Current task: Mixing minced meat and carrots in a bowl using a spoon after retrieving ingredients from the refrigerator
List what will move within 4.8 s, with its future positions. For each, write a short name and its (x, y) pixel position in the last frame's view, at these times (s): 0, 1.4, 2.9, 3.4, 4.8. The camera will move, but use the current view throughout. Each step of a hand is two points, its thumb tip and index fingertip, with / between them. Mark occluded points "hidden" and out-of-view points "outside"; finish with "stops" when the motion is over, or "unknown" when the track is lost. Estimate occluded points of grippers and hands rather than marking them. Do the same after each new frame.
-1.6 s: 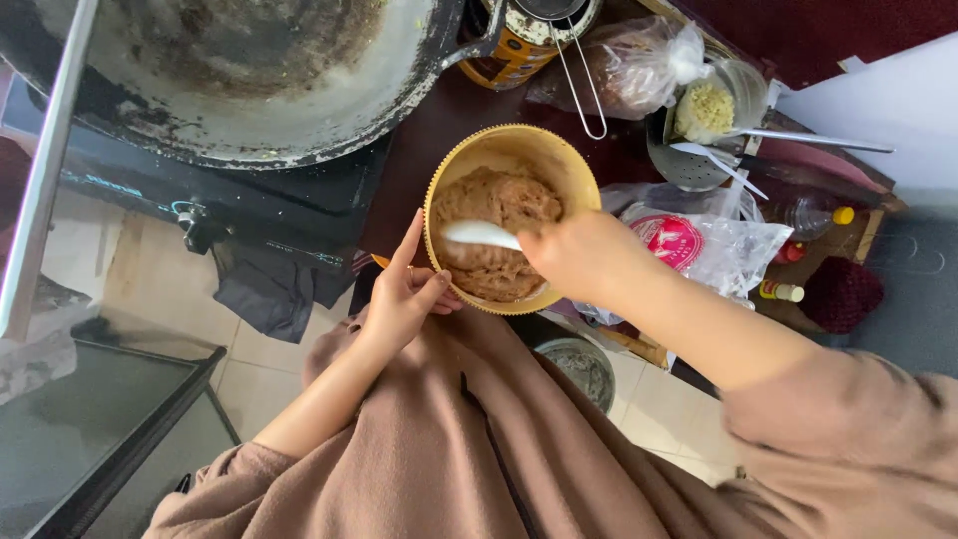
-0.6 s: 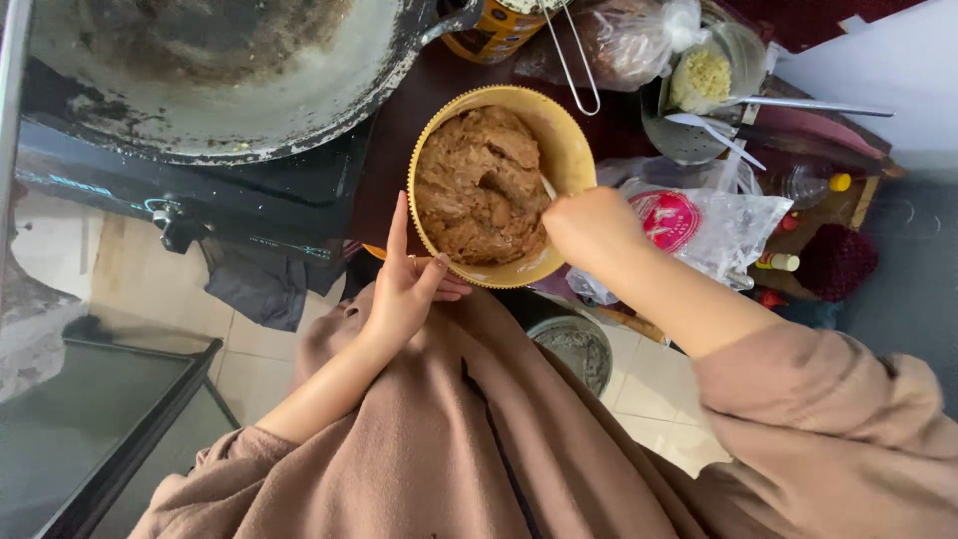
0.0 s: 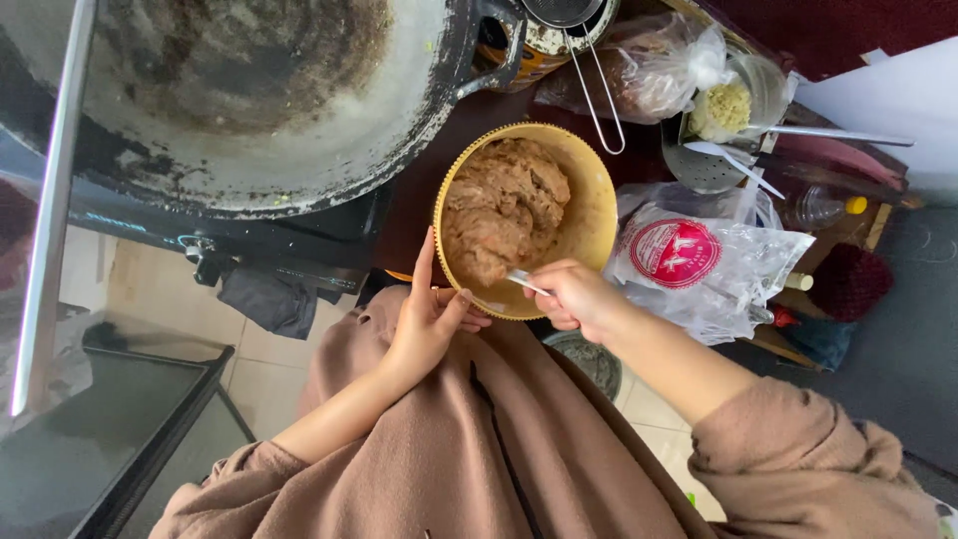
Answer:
white plastic rice spoon: (521, 280) (554, 257) (558, 293) stops
metal tablespoon: hidden hidden (735, 302) (731, 294) (779, 314)
left hand: (466, 295)/(431, 232) (460, 294)/(424, 235) (455, 309)/(420, 249) (457, 306)/(420, 249) (472, 306)/(443, 253)
right hand: (530, 280)/(528, 293) (562, 304)/(572, 310) (724, 292)/(734, 297) (755, 298)/(759, 301) (845, 319)/(834, 315)

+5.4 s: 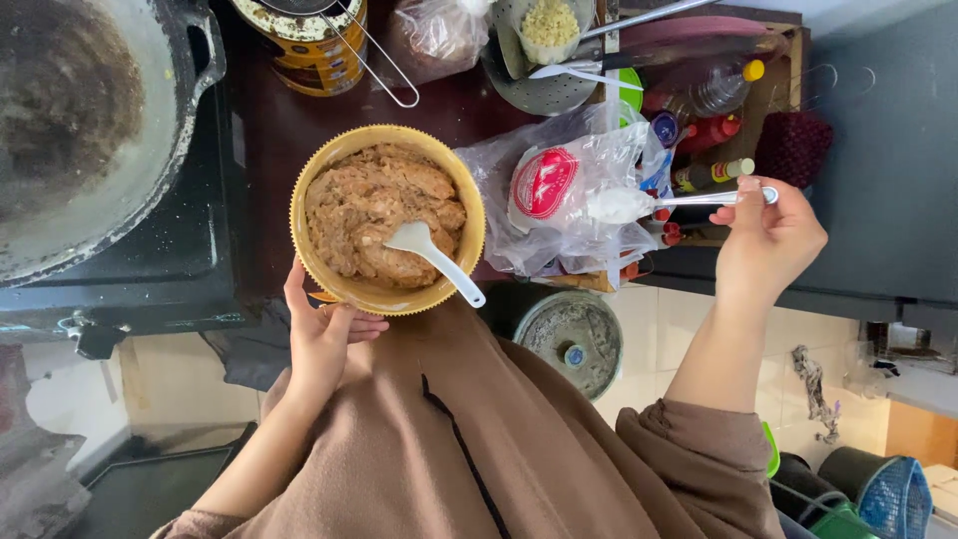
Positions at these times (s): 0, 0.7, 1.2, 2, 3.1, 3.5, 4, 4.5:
white plastic rice spoon: (434, 258) (434, 258) (434, 258) (434, 258) (434, 258) (434, 260) (439, 231) (459, 230)
metal tablespoon: (683, 201) (733, 179) (464, 165) (615, 189) (621, 220) hidden hidden hidden
right hand: (750, 179)/(740, 181) (824, 164)/(806, 154) (509, 127)/(504, 124) (705, 191)/(696, 197) (612, 222)/(613, 210) (446, 290)/(478, 262) (451, 256)/(484, 238) (472, 253)/(480, 236)

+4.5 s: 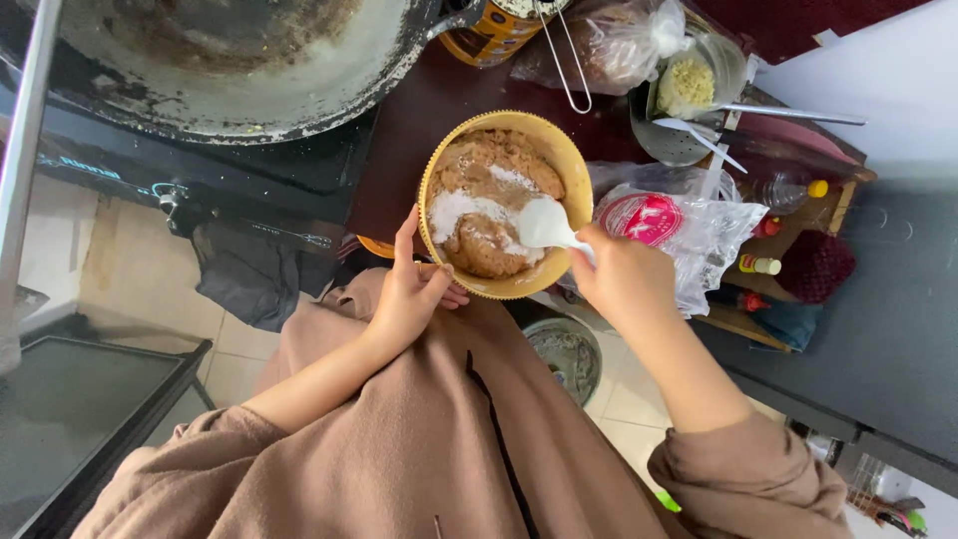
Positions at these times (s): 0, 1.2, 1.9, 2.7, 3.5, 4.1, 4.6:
white plastic rice spoon: (561, 234) (518, 221) (489, 218) (527, 224) (477, 207) (545, 246) (529, 258)
right hand: (574, 260)/(583, 246) (531, 249)/(538, 230) (489, 251)/(495, 240) (557, 274)/(560, 269) (491, 232)/(482, 215) (560, 266)/(556, 249) (542, 275)/(542, 255)

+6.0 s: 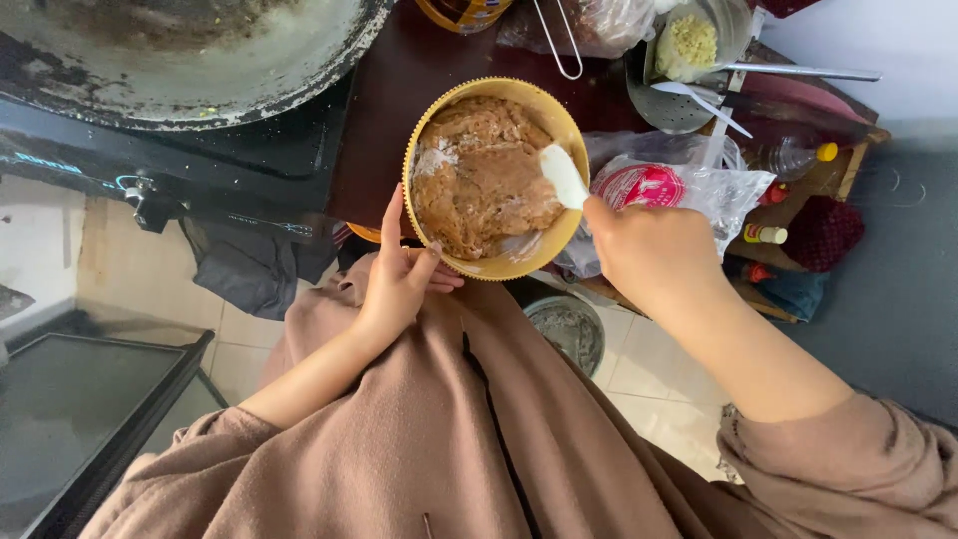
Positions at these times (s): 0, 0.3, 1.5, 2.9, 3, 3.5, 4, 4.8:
yellow plastic mixing bowl: (495, 178) (497, 179) (496, 177) (491, 179) (494, 184) (501, 183) (504, 196) (503, 190)
white plastic rice spoon: (570, 184) (517, 243) (457, 201) (502, 134) (500, 122) (450, 198) (553, 203) (475, 226)
left hand: (434, 248)/(399, 190) (436, 252)/(401, 192) (431, 248)/(396, 185) (444, 246)/(407, 194) (441, 252)/(408, 203) (449, 256)/(409, 206) (450, 263)/(411, 216) (452, 261)/(413, 214)
right hand: (610, 235)/(606, 229) (522, 261)/(524, 242) (469, 225)/(475, 217) (579, 161)/(572, 153) (571, 140)/(559, 127) (474, 207)/(479, 206) (631, 182)/(610, 178) (513, 229)/(513, 222)

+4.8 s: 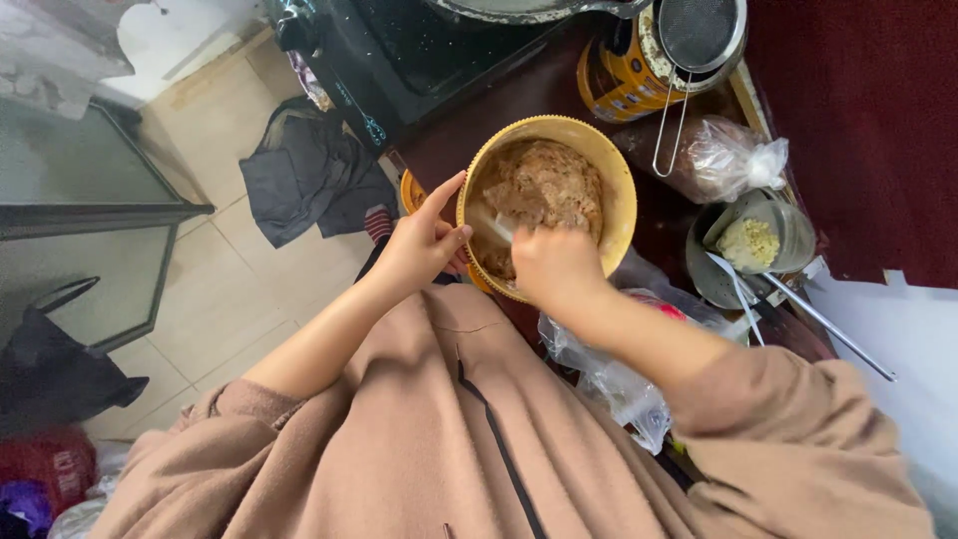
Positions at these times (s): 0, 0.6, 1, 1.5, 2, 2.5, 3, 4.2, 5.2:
white plastic rice spoon: (501, 229) (525, 237) (505, 222) (563, 151) (507, 169) (597, 180) (536, 251) (547, 270) (570, 203)
right hand: (529, 255)/(533, 249) (569, 261)/(569, 261) (536, 247)/(539, 248) (604, 180)/(610, 178) (528, 192)/(531, 192) (609, 211)/(617, 221) (592, 277)/(588, 266) (565, 272)/(573, 291) (599, 212)/(606, 233)

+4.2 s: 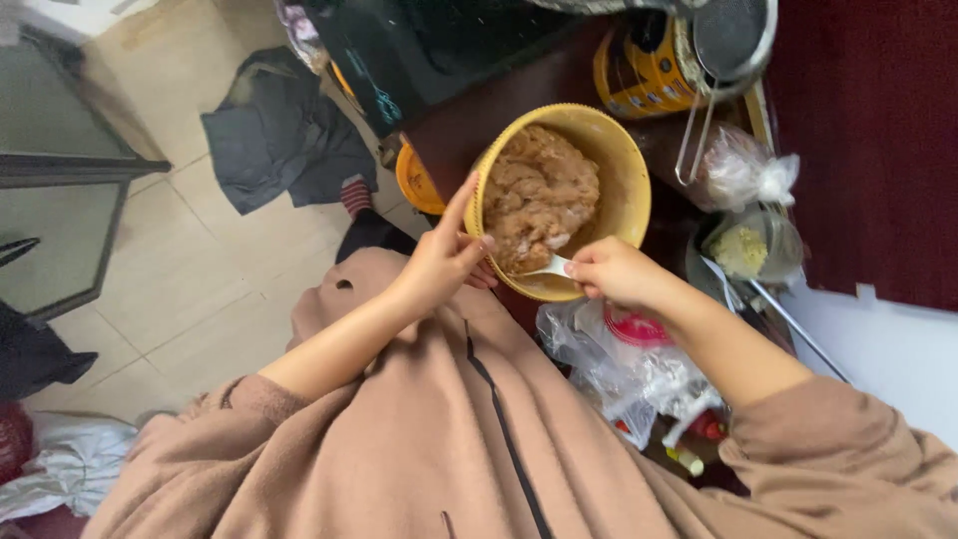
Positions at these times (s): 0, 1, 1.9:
white plastic rice spoon: (552, 268) (581, 201) (570, 183)
right hand: (570, 271)/(577, 290) (611, 214)/(613, 234) (598, 212)/(596, 219)

